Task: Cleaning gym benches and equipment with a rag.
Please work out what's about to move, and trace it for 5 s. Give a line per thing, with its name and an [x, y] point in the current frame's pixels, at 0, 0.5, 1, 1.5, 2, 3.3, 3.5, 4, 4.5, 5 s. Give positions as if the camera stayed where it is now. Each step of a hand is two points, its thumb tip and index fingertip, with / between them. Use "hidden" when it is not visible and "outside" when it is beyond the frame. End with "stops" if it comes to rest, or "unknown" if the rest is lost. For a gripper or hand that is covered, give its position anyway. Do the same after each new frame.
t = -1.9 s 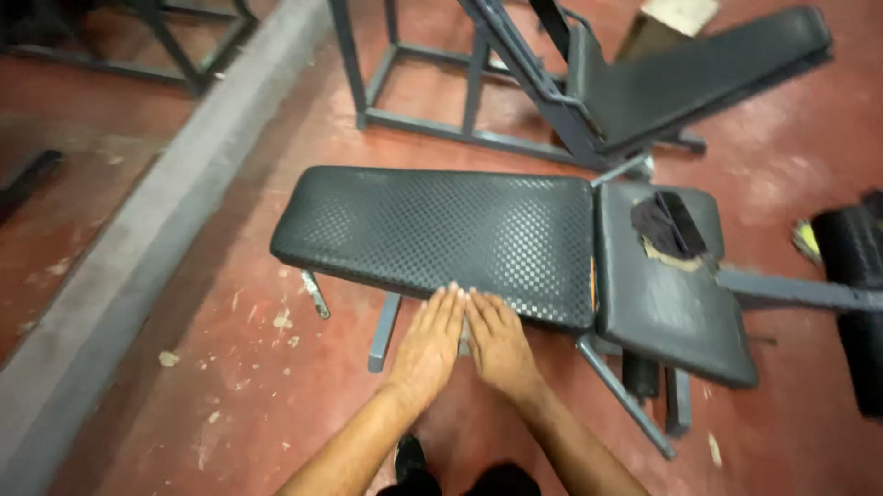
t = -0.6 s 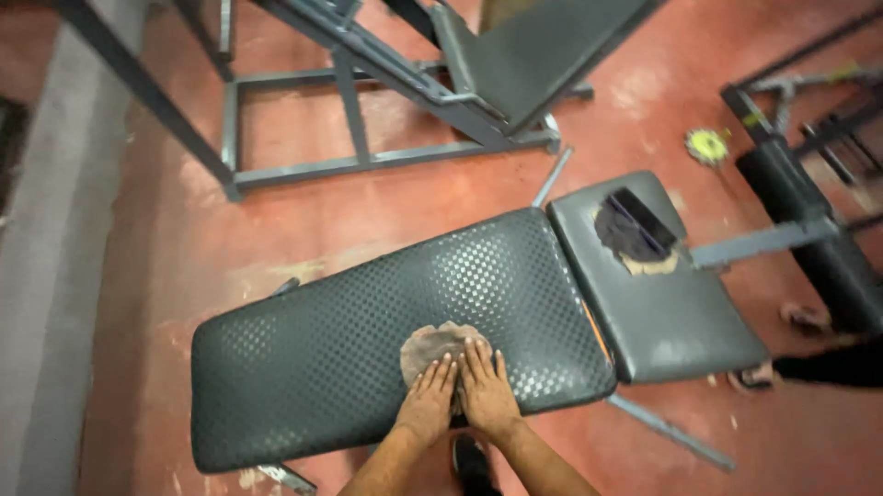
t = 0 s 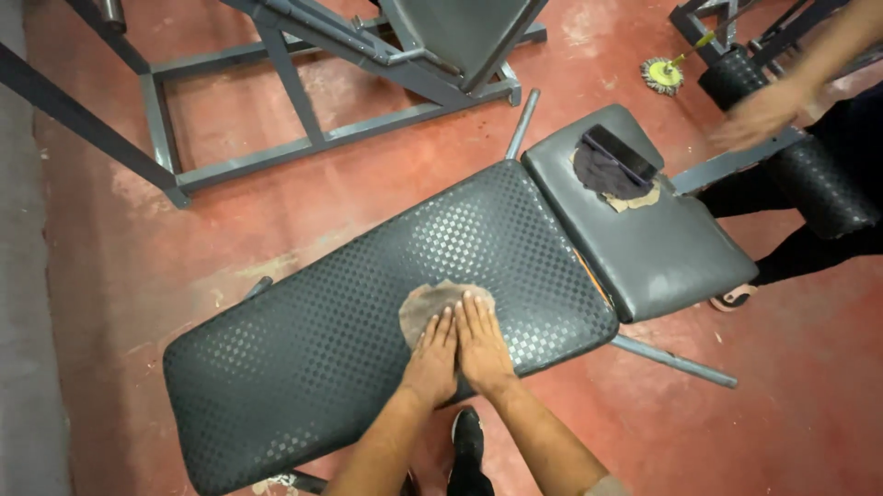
beige cleaning rag: [444, 317] [457, 308] [470, 291] [470, 286] [469, 273] [484, 211] [500, 207] [535, 248] [544, 246] [547, 262]
left hand: [452, 361]/[452, 316] [452, 355]/[426, 310] [463, 359]/[408, 299] [466, 355]/[413, 283] [469, 357]/[411, 281] [467, 362]/[412, 288] [468, 361]/[413, 286] [468, 361]/[412, 287] [533, 347]/[487, 269] [543, 346]/[488, 269]
right hand: [464, 337]/[462, 302] [454, 324]/[463, 284] [482, 304]/[479, 267] [453, 305]/[469, 266] [462, 288]/[469, 254] [481, 221]/[489, 191] [488, 218]/[500, 187] [526, 261]/[542, 233] [539, 261]/[554, 233] [541, 278]/[547, 245]

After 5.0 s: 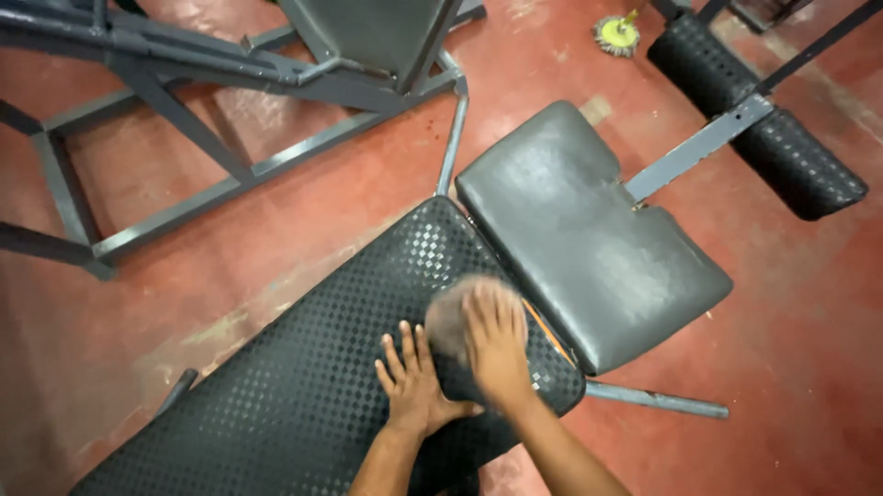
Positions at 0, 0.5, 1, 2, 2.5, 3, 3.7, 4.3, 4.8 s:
beige cleaning rag: [472, 316] [493, 364] [534, 372] [365, 495] [342, 463] [315, 453] [283, 448] [282, 407] [248, 451]
left hand: [482, 413]/[411, 328] [477, 415]/[415, 327] [468, 433]/[473, 396] outside outside outside outside/[264, 485] outside/[267, 479] outside/[232, 494]
right hand: [469, 334]/[469, 297] [490, 390]/[501, 343] [528, 392]/[546, 359] outside/[345, 491] outside/[342, 454] [314, 481]/[304, 439] [300, 465]/[269, 439] [294, 420]/[263, 401] [250, 476]/[231, 448]

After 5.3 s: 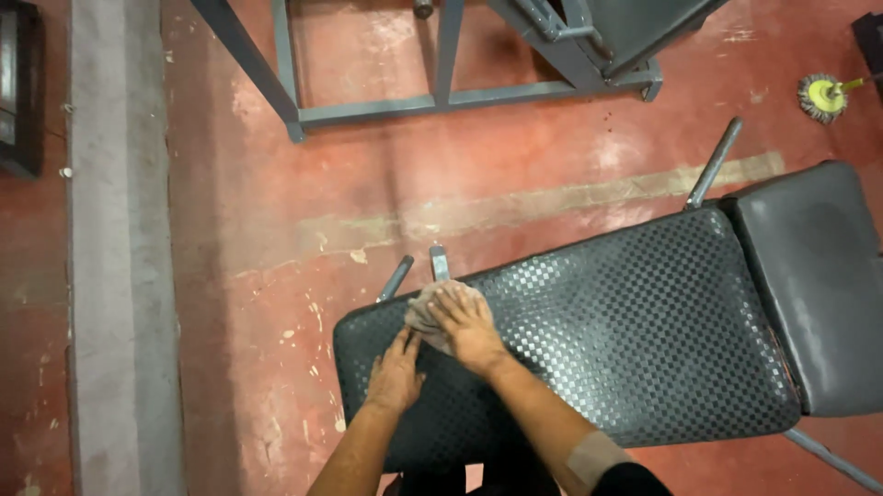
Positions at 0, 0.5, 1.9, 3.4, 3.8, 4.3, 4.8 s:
beige cleaning rag: [446, 314] [455, 321] [408, 385] [388, 318] [360, 386] [433, 421] [451, 435]
left hand: [423, 379]/[418, 332] [428, 393]/[422, 337] [419, 426]/[406, 379] [413, 337]/[400, 303] [389, 395]/[359, 372] [466, 451]/[457, 407] [488, 438]/[462, 414]
right hand: [449, 332]/[433, 301] [454, 349]/[440, 315] [424, 412]/[408, 370] [449, 377]/[450, 342] [410, 406]/[404, 361] [482, 413]/[452, 385] [514, 430]/[500, 399]

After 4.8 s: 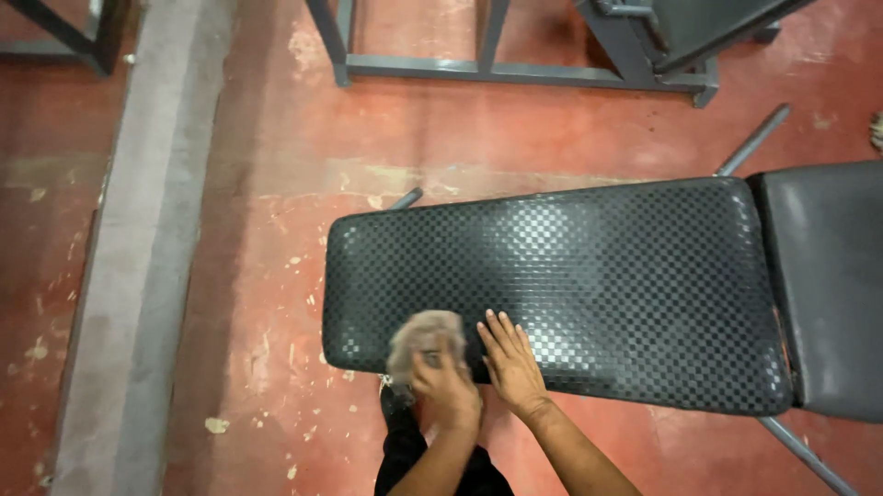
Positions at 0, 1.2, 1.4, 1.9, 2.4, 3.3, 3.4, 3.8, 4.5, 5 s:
beige cleaning rag: [426, 350] [601, 362] [654, 345] [694, 351] [746, 358] [863, 414] [855, 415] outside outside outside
left hand: [460, 363]/[441, 333] [542, 361]/[552, 323] [572, 377]/[592, 335] [582, 379]/[598, 328] [612, 392]/[643, 338] [794, 421]/[833, 368] [816, 415]/outside [828, 403]/[862, 401] [808, 393]/[844, 393] [796, 384]/[856, 391]
right hand: [486, 356]/[479, 323] [590, 392]/[575, 370] [616, 366]/[623, 336] [661, 354]/[680, 331] [717, 359]/[740, 339] [837, 416]/[863, 394] [818, 417]/[846, 393] [865, 453]/outside [882, 459]/outside [854, 438]/[865, 414]

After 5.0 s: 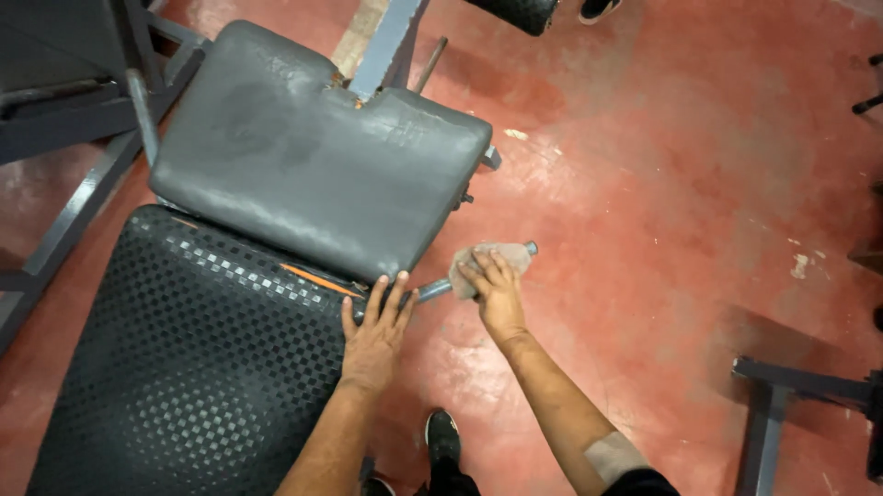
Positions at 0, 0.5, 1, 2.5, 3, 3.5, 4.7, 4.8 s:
beige cleaning rag: [487, 269] [430, 249] [379, 270] [319, 252] [289, 251] [261, 247] [233, 174] [236, 165]
left hand: [386, 334]/[413, 291] [403, 342]/[409, 290] [393, 373]/[384, 326] [369, 326]/[303, 287] [375, 326]/[284, 282] [372, 325]/[279, 283] [318, 298]/[240, 266] [316, 298]/[241, 265]
right hand: [472, 290]/[455, 271] [421, 276]/[413, 241] [373, 305]/[348, 280] [335, 279]/[303, 262] [299, 284]/[269, 262] [284, 275]/[248, 264] [210, 186]/[185, 161] [213, 178]/[198, 151]

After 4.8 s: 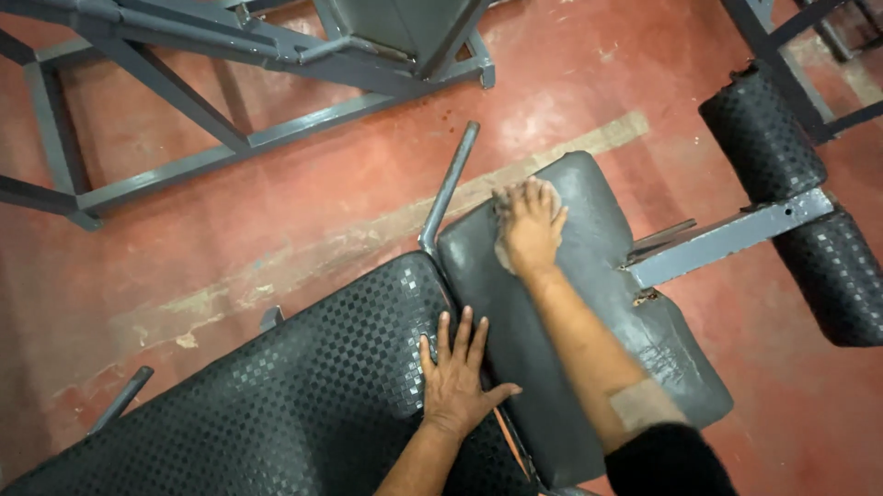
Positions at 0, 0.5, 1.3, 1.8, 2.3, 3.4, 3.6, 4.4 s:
beige cleaning rag: [524, 222] [581, 248] [538, 299] [609, 337] [552, 275] [485, 210] [536, 196] [685, 245]
left hand: [518, 392]/[480, 317] [516, 389]/[479, 317] [509, 390]/[474, 320] [510, 396]/[524, 350] [556, 372]/[517, 274] stops
right hand: [500, 219]/[505, 191] [557, 248]/[571, 218] [527, 321]/[529, 285] [590, 347]/[598, 325] [535, 293]/[536, 261] [471, 223]/[462, 201] [523, 192]/[528, 166] [672, 270]/[671, 237]

